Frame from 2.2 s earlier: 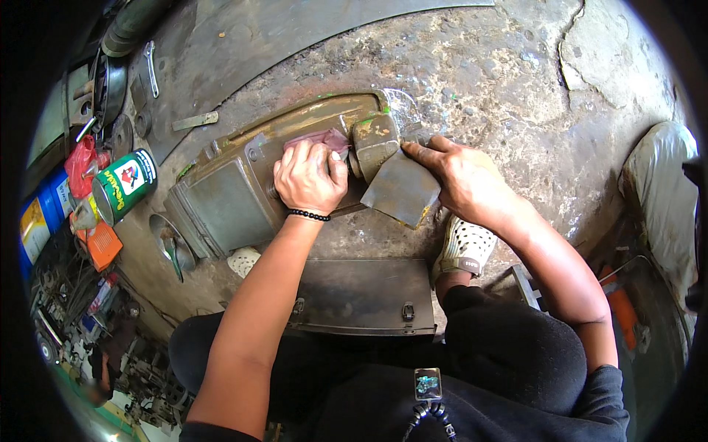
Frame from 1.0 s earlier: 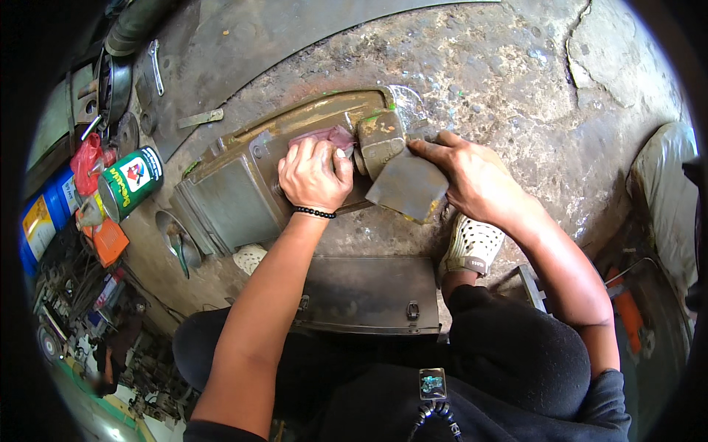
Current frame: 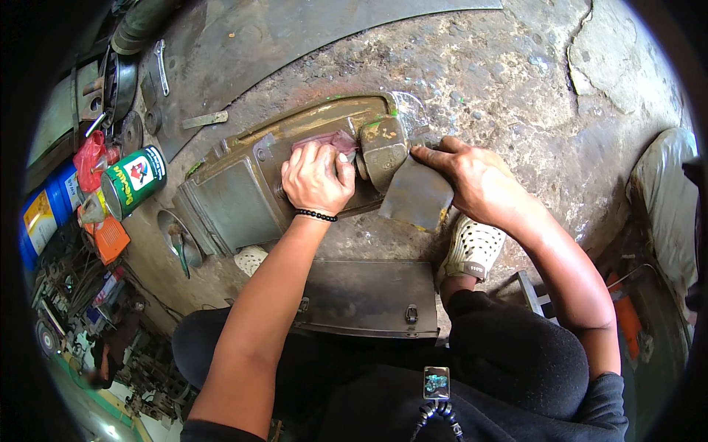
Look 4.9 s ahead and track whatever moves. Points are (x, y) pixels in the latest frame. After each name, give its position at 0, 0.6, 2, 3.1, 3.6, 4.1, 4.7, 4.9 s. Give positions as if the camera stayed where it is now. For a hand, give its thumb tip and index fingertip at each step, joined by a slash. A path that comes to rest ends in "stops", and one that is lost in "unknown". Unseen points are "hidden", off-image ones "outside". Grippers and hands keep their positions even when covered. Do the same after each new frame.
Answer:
dark gray sandpaper sheet: (417, 192) (416, 193) (436, 203) (421, 197) (430, 201) (423, 201) stops
right hand: (443, 180)/(418, 150) (439, 184)/(419, 150) (463, 191)/(434, 154) (445, 174)/(427, 149) (448, 179)/(428, 153) (447, 177)/(426, 153) (449, 184)/(426, 154) (433, 225)/(429, 164)

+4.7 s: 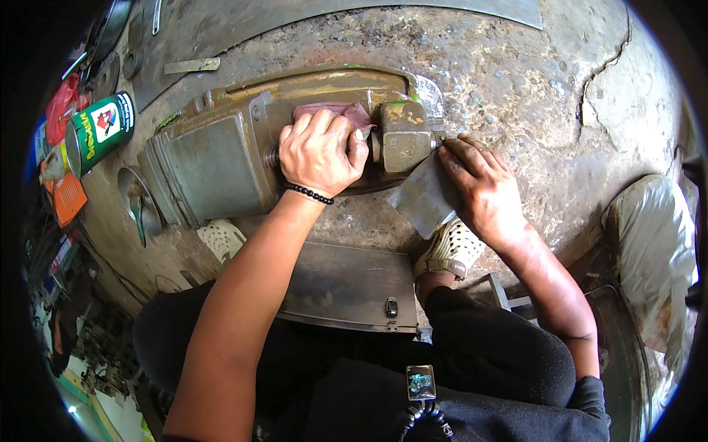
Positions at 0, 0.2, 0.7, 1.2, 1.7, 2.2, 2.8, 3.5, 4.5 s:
dark gray sandpaper sheet: (426, 197) (426, 195) (417, 158) (404, 162) (437, 163) (465, 172) (445, 169) (443, 151) hidden
pink rag: (334, 114) (336, 112) (341, 108) (345, 104) stops
left hand: (358, 132)/(345, 132) (357, 132)/(345, 132) (360, 130)/(350, 125) (364, 126)/(351, 123) (364, 128)/(349, 126) (366, 129)/(355, 124) stops
right hand: (457, 182)/(441, 148) (435, 221)/(443, 158) (402, 151)/(451, 153) (412, 178)/(437, 133) (406, 171)/(459, 131) (451, 181)/(471, 144) (442, 173)/(461, 137) (447, 166)/(458, 152) (439, 176)/(456, 150)

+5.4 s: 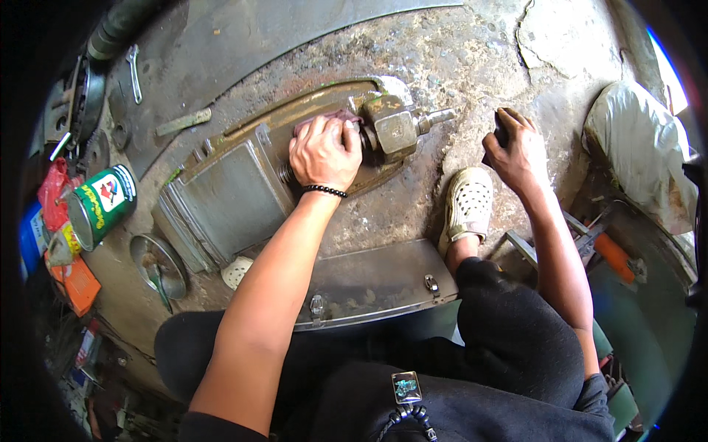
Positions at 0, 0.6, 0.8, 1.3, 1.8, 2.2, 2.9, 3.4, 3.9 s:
dark gray sandpaper sheet: (500, 130) (506, 151) (498, 147) (496, 148) (496, 150) (493, 149) (491, 147) (462, 128) (461, 137)
pink rag: (330, 119) (377, 114) (369, 145) (418, 92) (381, 173) (342, 191) (352, 198) stops
threaded steel vise screw: (364, 139) (364, 139) (364, 139) (364, 139) (364, 139) (364, 139) (345, 143) stops
left hand: (347, 123)/(339, 128) (425, 130)/(407, 118) (423, 170)/(414, 160) (423, 122)/(408, 119) (417, 187)/(403, 177) (350, 189)/(330, 193) (340, 154)/(323, 131) (340, 156)/(316, 138) (335, 159)/(316, 145)
right hand: (489, 132)/(500, 109) (506, 139)/(508, 119) (502, 135)/(503, 114) (498, 139)/(497, 113) (499, 143)/(497, 117) (494, 141)/(491, 112) (488, 137)/(487, 110) (432, 112)/(427, 112) (424, 120)/(420, 114)

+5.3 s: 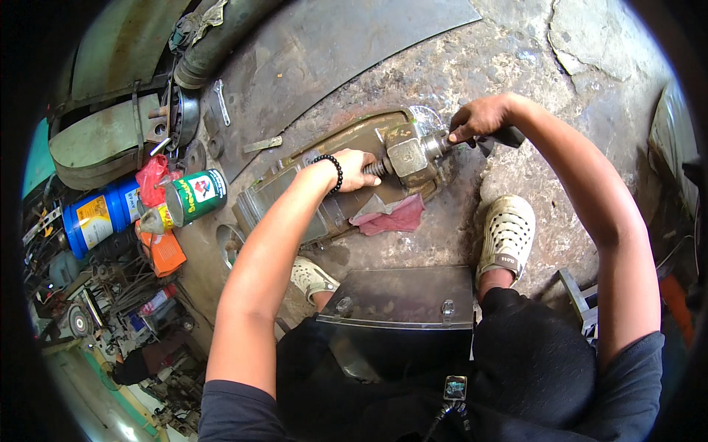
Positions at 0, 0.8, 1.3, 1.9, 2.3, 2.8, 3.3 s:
dark gray sandpaper sheet: (503, 137) (505, 158) (531, 162) (568, 165) (574, 164) stops
silver adjustable wrench: (222, 103) (222, 103) (222, 103) (222, 103) (222, 101) (221, 100) (242, 105)
left hand: (377, 183)/(370, 164) (375, 182)/(367, 170) (349, 139)/(342, 141) (250, 127)/(247, 131) (232, 119)/(224, 124) (232, 108)/(228, 122) (241, 104)/(245, 111)
right hand: (448, 143)/(456, 140) (452, 149)/(459, 139) (484, 139)/(490, 126) (572, 176)/(571, 159) (607, 235)/(609, 211) (593, 213)/(596, 196) (534, 115)/(535, 116)

